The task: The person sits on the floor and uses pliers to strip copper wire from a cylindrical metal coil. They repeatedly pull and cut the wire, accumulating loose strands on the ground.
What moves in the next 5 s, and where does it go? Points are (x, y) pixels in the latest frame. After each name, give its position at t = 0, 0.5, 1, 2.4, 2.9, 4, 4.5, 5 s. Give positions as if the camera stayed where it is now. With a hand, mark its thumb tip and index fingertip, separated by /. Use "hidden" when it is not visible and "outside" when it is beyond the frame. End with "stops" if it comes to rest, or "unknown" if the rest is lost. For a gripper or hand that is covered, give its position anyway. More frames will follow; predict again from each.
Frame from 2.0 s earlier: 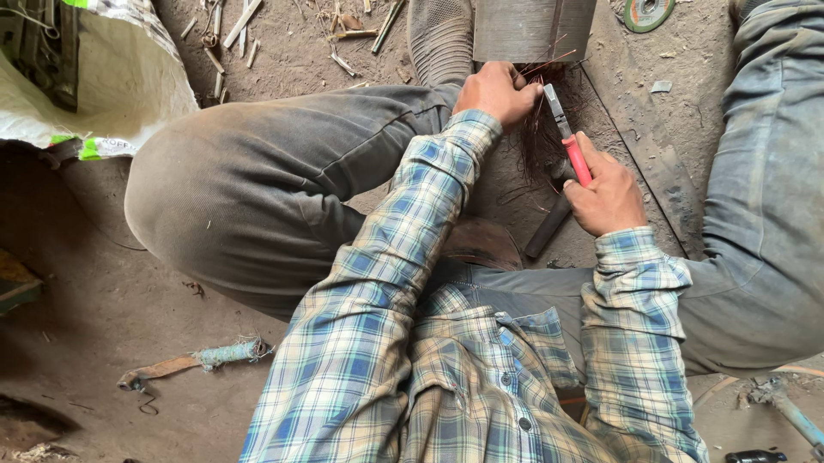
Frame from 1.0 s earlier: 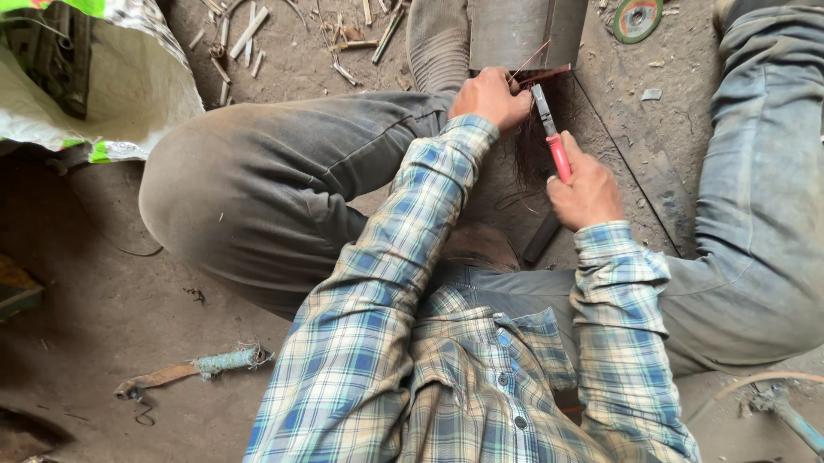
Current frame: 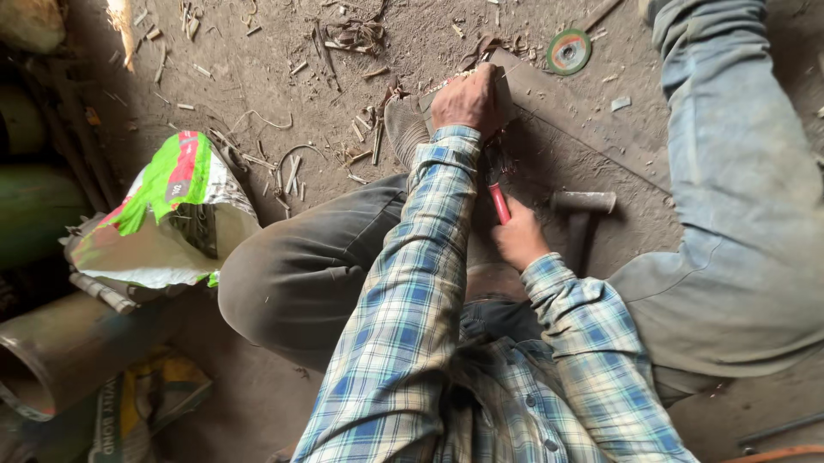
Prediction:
red-handled pliers: (496, 189) (527, 285) (578, 254) (528, 174) (521, 172) (530, 270) (564, 229) (541, 205)
cylindrical metal stator coil: (474, 100) (473, 85) (480, 92) (462, 104) (461, 102) (465, 95) (453, 103) (453, 103)
bunch of copper wire strands: hidden hidden (487, 54) hidden hidden hidden (534, 86) (444, 83)
left hand: (499, 82)/(490, 67) (454, 52)/(450, 44) (477, 62)/(475, 58) (450, 89)/(455, 89) (454, 84)/(458, 83) (479, 74)/(486, 59) (531, 99)/(543, 85) (444, 99)/(449, 101)
right hand: (499, 229)/(496, 197) (530, 327)/(528, 284) (559, 300)/(559, 251) (549, 209)/(543, 156) (542, 212)/(549, 154) (536, 300)/(536, 265) (549, 288)/(549, 242) (539, 246)/(537, 212)

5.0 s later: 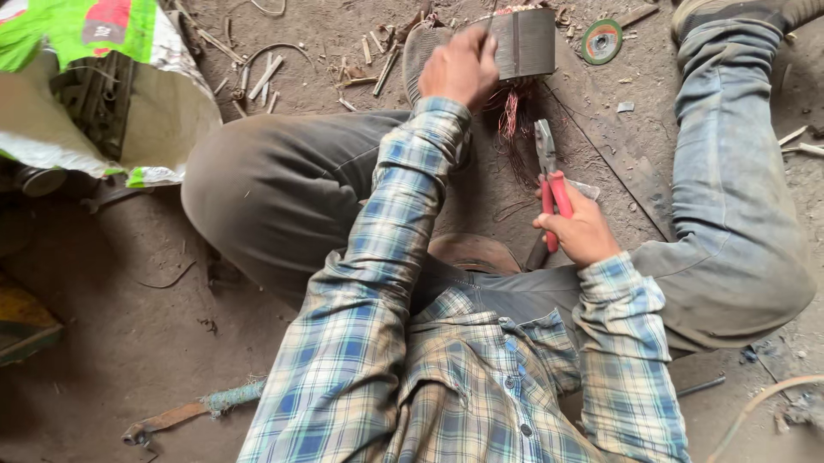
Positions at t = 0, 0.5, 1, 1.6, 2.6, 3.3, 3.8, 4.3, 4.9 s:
red-handled pliers: (551, 179) (544, 138) (540, 137) (512, 163) (538, 167) (537, 141) (532, 140) (504, 150) (557, 246)
bunch of copper wire strands: (492, 23) (509, 65) (534, 53) (568, 36) hidden hidden (515, 25) (560, 18) (554, 15)
left hand: (488, 41)/(487, 47) (507, 88)/(496, 81) (524, 26)/(519, 41) (543, 34)/(556, 23) (519, 36)/(528, 28) (494, 102)/(485, 106) (506, 39)/(497, 48) (534, 21)/(541, 10) (520, 7)/outside
right hand: (542, 218)/(541, 186) (548, 179)/(554, 130) (550, 178)/(565, 139) (509, 210)/(514, 178) (527, 218)/(526, 185) (537, 181)/(538, 131) (535, 178)/(532, 134) (501, 192)/(521, 147) (538, 296)/(544, 258)

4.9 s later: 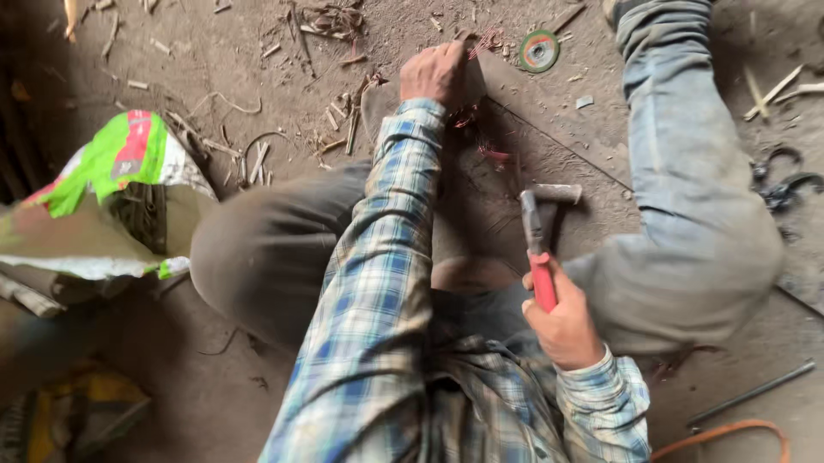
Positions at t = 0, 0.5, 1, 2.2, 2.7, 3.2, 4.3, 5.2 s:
red-handled pliers: (538, 255) (527, 201) (466, 225) (499, 168) (492, 162) (493, 164) (532, 193) (493, 197)
cylindrical metal stator coil: (448, 77) (424, 83) (424, 83) (424, 83) (424, 83) (435, 81) (426, 80) (426, 80)
bunch of copper wire strands: (482, 44) (453, 58) (422, 72) (425, 89) (426, 85) (456, 64) (492, 53) hidden
left hand: (449, 47)/(460, 33) (454, 79)/(468, 73) (424, 84)/(429, 71) (453, 97)/(435, 122) (442, 92)/(436, 99) (455, 58)/(450, 60) (497, 73)/(495, 72) (426, 46)/(449, 66)
right hand: (529, 308)/(529, 269) (516, 258)/(513, 216) (484, 257)/(477, 199) (519, 203)/(514, 152) (509, 203)/(518, 142) (509, 204)/(511, 164) (525, 247)/(523, 209) (494, 243)/(483, 213)

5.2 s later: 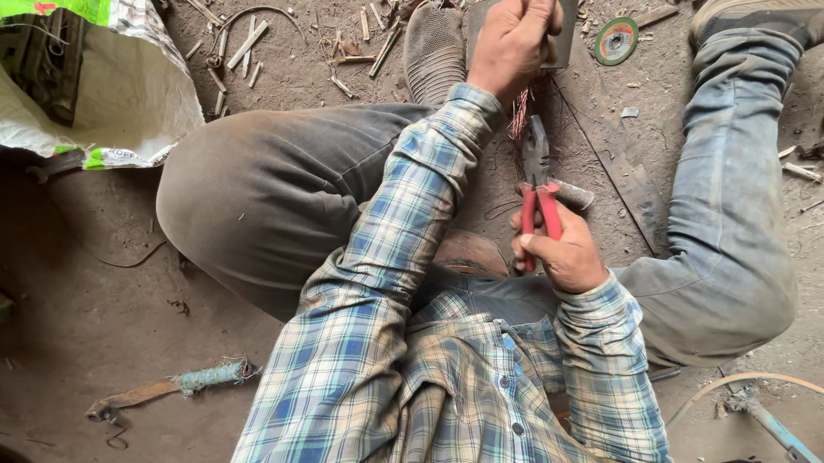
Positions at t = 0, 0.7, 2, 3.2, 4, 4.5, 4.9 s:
red-handled pliers: (539, 189) (555, 153) (565, 286) hidden (582, 147) stops
bunch of copper wire strands: hidden (534, 23) outside hidden (576, 13) outside outside
left hand: outside/(550, 24) (515, 40)/(522, 26) outside outside (560, 26)/(556, 17) (575, 13)/(558, 12) outside
right hand: (527, 238)/(519, 201) (561, 200)/(577, 139) (550, 326)/(560, 290) (529, 144)/(519, 134) (558, 106)/(550, 126) (561, 109)/(551, 131) (613, 134)/(625, 124)

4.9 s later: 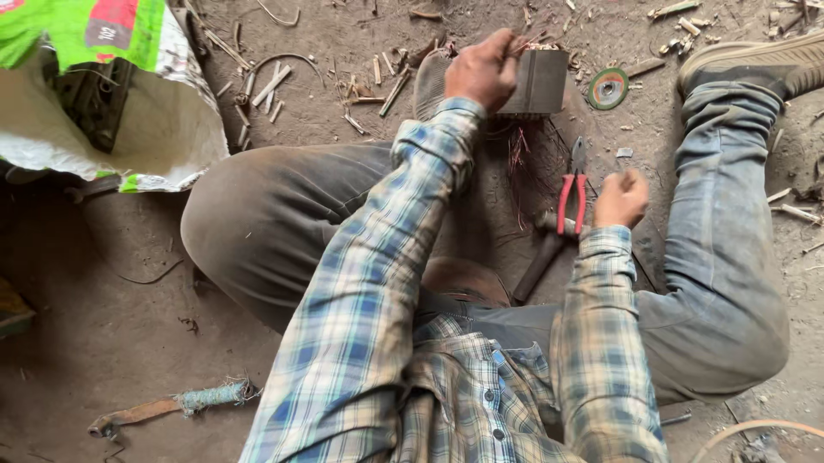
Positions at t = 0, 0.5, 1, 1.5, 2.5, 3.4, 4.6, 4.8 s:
red-handled pliers: (574, 184) (573, 179) (643, 166) (569, 193) (546, 188) (586, 287) (558, 218) (555, 172)
bunch of copper wire strands: (523, 41) (486, 35) (534, 47) (536, 50) (607, 69) (571, 54) (483, 67) (485, 64)
left hand: (519, 41)/(517, 49) (492, 47)/(485, 61) (531, 60)/(529, 50) (539, 57)/(536, 37) (583, 68)/(587, 61) (559, 50)/(553, 48) (488, 90)/(478, 111) (493, 78)/(487, 92)
right hand: (608, 172)/(620, 163) (553, 186)/(585, 176) (637, 186)/(627, 166) (574, 231)/(570, 206) (541, 220)/(544, 209) (555, 319)/(563, 281) (549, 255)/(545, 229) (551, 215)/(561, 168)

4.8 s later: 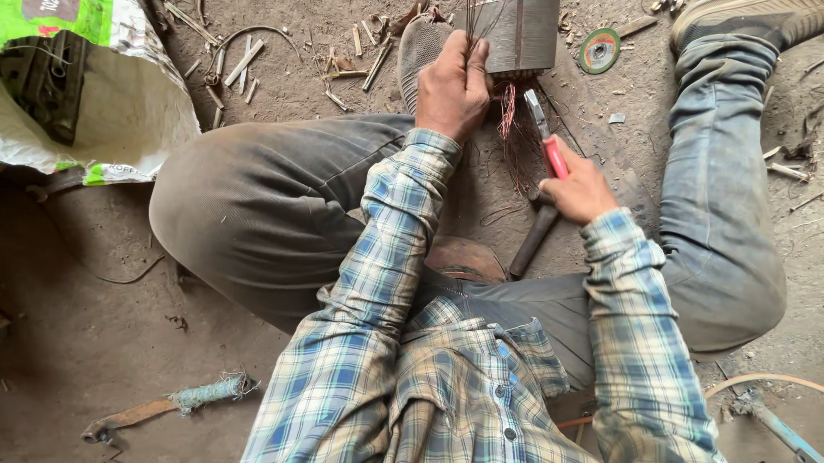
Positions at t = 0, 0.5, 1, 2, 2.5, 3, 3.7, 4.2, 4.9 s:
red-handled pliers: (550, 140) (541, 137) (529, 144) (491, 146) (494, 146) (519, 143) (543, 167) (535, 144) (526, 134)
bunch of copper wire strands: (474, 26) (485, 36) (577, 3) (575, 13) (572, 15) outside (512, 62) (507, 70) (527, 107)
left hand: (483, 41)/(477, 57) (491, 49)/(482, 65) (565, 8)/outside (552, 20)/(562, 1) (547, 15)/outside outside (495, 90)/(490, 83) (498, 90)/(496, 93) (511, 123)/(511, 106)
right hand: (546, 186)/(554, 137) (544, 176)/(549, 127) (513, 174)/(518, 159) (486, 186)/(493, 155) (489, 188)/(491, 158) (515, 188)/(514, 153) (542, 210)/(538, 177) (536, 188)/(529, 160) (527, 173)/(520, 157)

